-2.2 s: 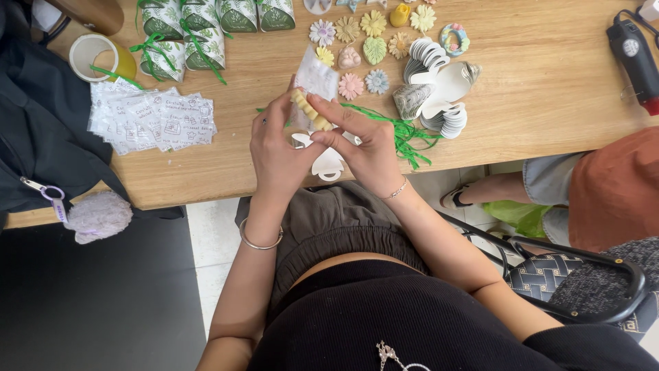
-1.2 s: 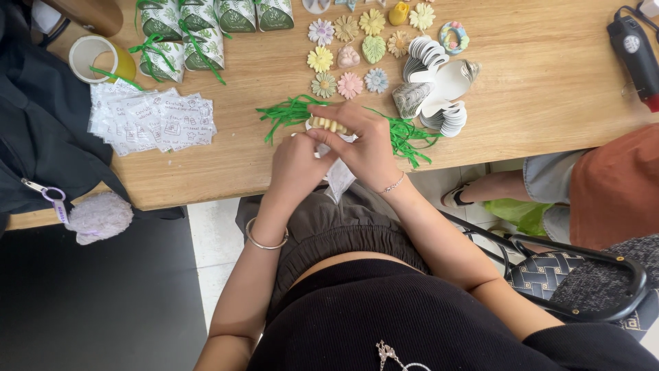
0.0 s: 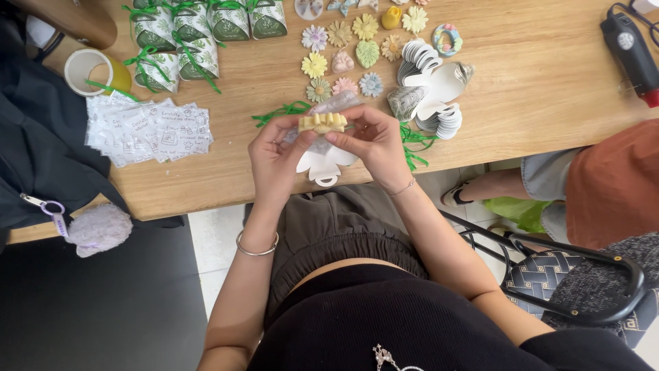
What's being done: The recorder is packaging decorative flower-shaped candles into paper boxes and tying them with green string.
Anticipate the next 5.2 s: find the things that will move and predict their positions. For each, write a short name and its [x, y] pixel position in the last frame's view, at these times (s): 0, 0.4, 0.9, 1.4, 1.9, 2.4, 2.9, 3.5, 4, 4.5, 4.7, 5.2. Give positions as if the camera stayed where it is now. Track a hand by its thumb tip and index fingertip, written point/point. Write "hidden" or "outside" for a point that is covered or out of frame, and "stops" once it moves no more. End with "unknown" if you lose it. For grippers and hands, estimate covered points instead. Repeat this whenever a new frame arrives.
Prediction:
yellow flower candle: [322, 123] [325, 130] [330, 127] [347, 123] [389, 60] [414, 61] [402, 73] [418, 69] stops
printed clear plastic bag: [334, 106] [319, 99] [337, 110] [329, 151] [313, 146] [307, 149] [317, 147] [325, 136] [318, 150] [320, 153] [318, 155] [319, 160]
left hand: [312, 134]/[304, 119] [325, 141]/[313, 115] [323, 139]/[321, 124] [325, 148]/[317, 129] [304, 150]/[300, 136] [295, 152]/[290, 138] [293, 149]/[298, 131] [309, 144]/[284, 106] [303, 128]/[302, 136] [295, 136]/[274, 114] [316, 154]/[304, 126] [308, 156]/[308, 139]
right hand: [331, 139]/[334, 121] [336, 140]/[335, 123] [338, 140]/[343, 117] [351, 135]/[360, 116] [385, 65]/[396, 68] [416, 59]/[422, 64] [406, 72]/[417, 71] [343, 120]/[333, 119] [345, 133]/[340, 135] [347, 120]/[343, 128] [345, 125]/[341, 134] [340, 129]/[338, 135]

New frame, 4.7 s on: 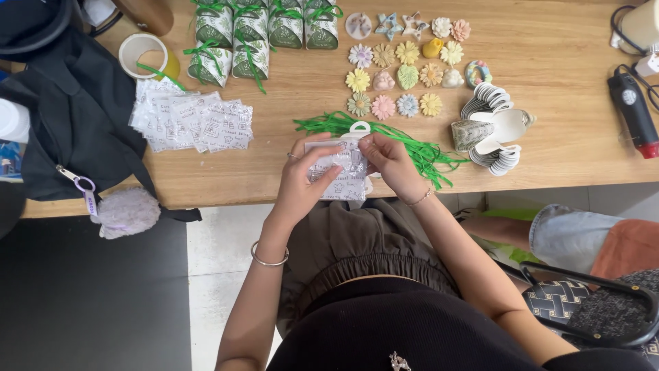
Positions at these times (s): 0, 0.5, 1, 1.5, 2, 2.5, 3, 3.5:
printed clear plastic bag: [337, 169] [338, 173] [341, 175] [340, 175] [333, 166] [290, 150] [309, 134] [255, 128]
left hand: [338, 167]/[332, 139] [328, 169]/[329, 152] [327, 171]/[328, 158] [325, 170]/[327, 157] [314, 161]/[314, 148] [268, 138]/[266, 124] [285, 120]/[282, 106] [232, 119]/[221, 91]
right hand: [364, 144]/[358, 153] [359, 148]/[355, 153] [360, 152]/[354, 157] [358, 153]/[353, 157] [352, 150]/[348, 138] [327, 108]/[321, 102] [359, 104]/[355, 103] [344, 137]/[340, 133]

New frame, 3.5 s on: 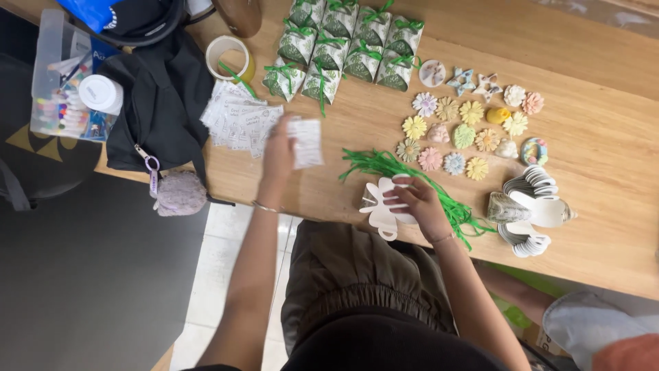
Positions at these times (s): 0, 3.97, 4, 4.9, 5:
white unfolded paper box: [388, 205] [536, 220] [536, 219] [582, 220] [582, 220]
green ribbon: [322, 80] [322, 80] [322, 80] [322, 80] [331, 92]
left hand: [293, 139]/[291, 112] [257, 283]/[244, 281] [257, 283]/[244, 281] [380, 129]/[382, 97] [354, 99]/[362, 69]
right hand: [398, 189]/[394, 183] [548, 225]/[545, 221] [549, 226]/[545, 221] [485, 208]/[499, 193] [456, 215]/[465, 198]

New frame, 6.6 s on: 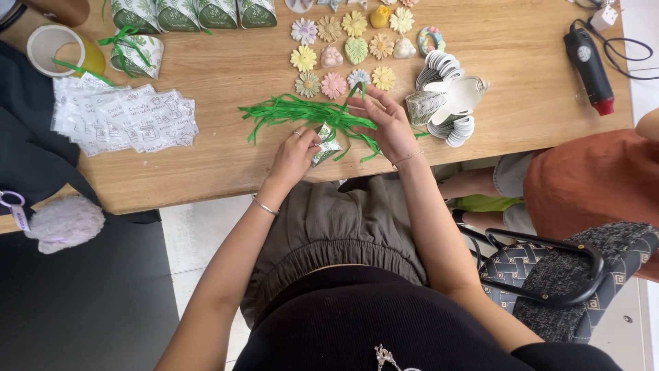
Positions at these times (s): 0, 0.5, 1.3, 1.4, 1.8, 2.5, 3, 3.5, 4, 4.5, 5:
green ribbon: [350, 103] [346, 134] [333, 137] [334, 137] [334, 139] [335, 137] [335, 135] [338, 139] stops
left hand: [319, 147]/[314, 141] [328, 149]/[325, 140] [328, 146]/[328, 145] [329, 144]/[327, 145] [330, 145]/[325, 143] [330, 142]/[328, 138] [331, 138]/[328, 133] [331, 146]/[327, 138] [338, 143]/[336, 138] [338, 140]/[333, 134] [341, 140]/[332, 134]
right hand: [368, 102]/[361, 92] [346, 131]/[351, 123] [335, 146]/[337, 143] [335, 147]/[338, 143] [335, 147]/[338, 144] [338, 142]/[340, 140] [338, 139]/[340, 137] [345, 138]/[346, 138] [344, 141]/[347, 140] [341, 134]/[345, 136] [343, 131]/[342, 134]

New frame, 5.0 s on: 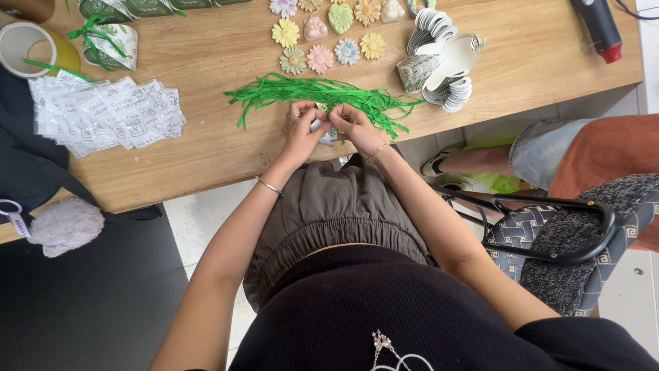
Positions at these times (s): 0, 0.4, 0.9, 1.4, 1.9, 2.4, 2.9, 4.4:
green ribbon: [329, 117] [332, 118] [331, 115] [335, 117] [343, 101] [350, 98] [334, 82] [328, 89]
left hand: [331, 125]/[322, 119] [326, 123]/[321, 119] [328, 124]/[322, 118] [326, 126]/[322, 118] [327, 125]/[321, 114] [368, 90]/[350, 17] [279, 77]/[271, 83] [344, 135]/[325, 117]
right hand: [332, 114]/[332, 118] [329, 121]/[342, 126] [341, 117]/[338, 113] [343, 117]/[342, 119] [362, 90]/[359, 93] [356, 83]/[350, 86] [392, 85]/[401, 90] [337, 117]/[338, 118]

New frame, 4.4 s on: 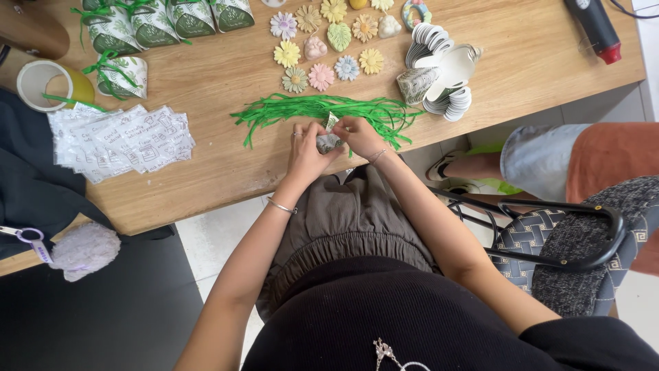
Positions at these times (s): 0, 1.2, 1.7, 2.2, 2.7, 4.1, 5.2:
green and white patterned paper box: [329, 138] [330, 145] [334, 145] [338, 146] [342, 162] stops
printed clear plastic bag: hidden [328, 142] [328, 142] [325, 143] [320, 133] [309, 133] [261, 2]
cream flower candle: hidden hidden [329, 143] [324, 142] [323, 132] [311, 137] [343, 9]
left hand: [342, 151]/[323, 134] [322, 163]/[308, 131] [325, 168]/[309, 123] [322, 167]/[309, 124] [312, 140]/[292, 113] [301, 132]/[289, 124] outside
right hand: [335, 132]/[336, 133] [344, 128]/[341, 118] [366, 129]/[364, 126] [337, 143]/[346, 138] [338, 130]/[341, 119] [342, 130]/[346, 129] [370, 13]/[359, 12]

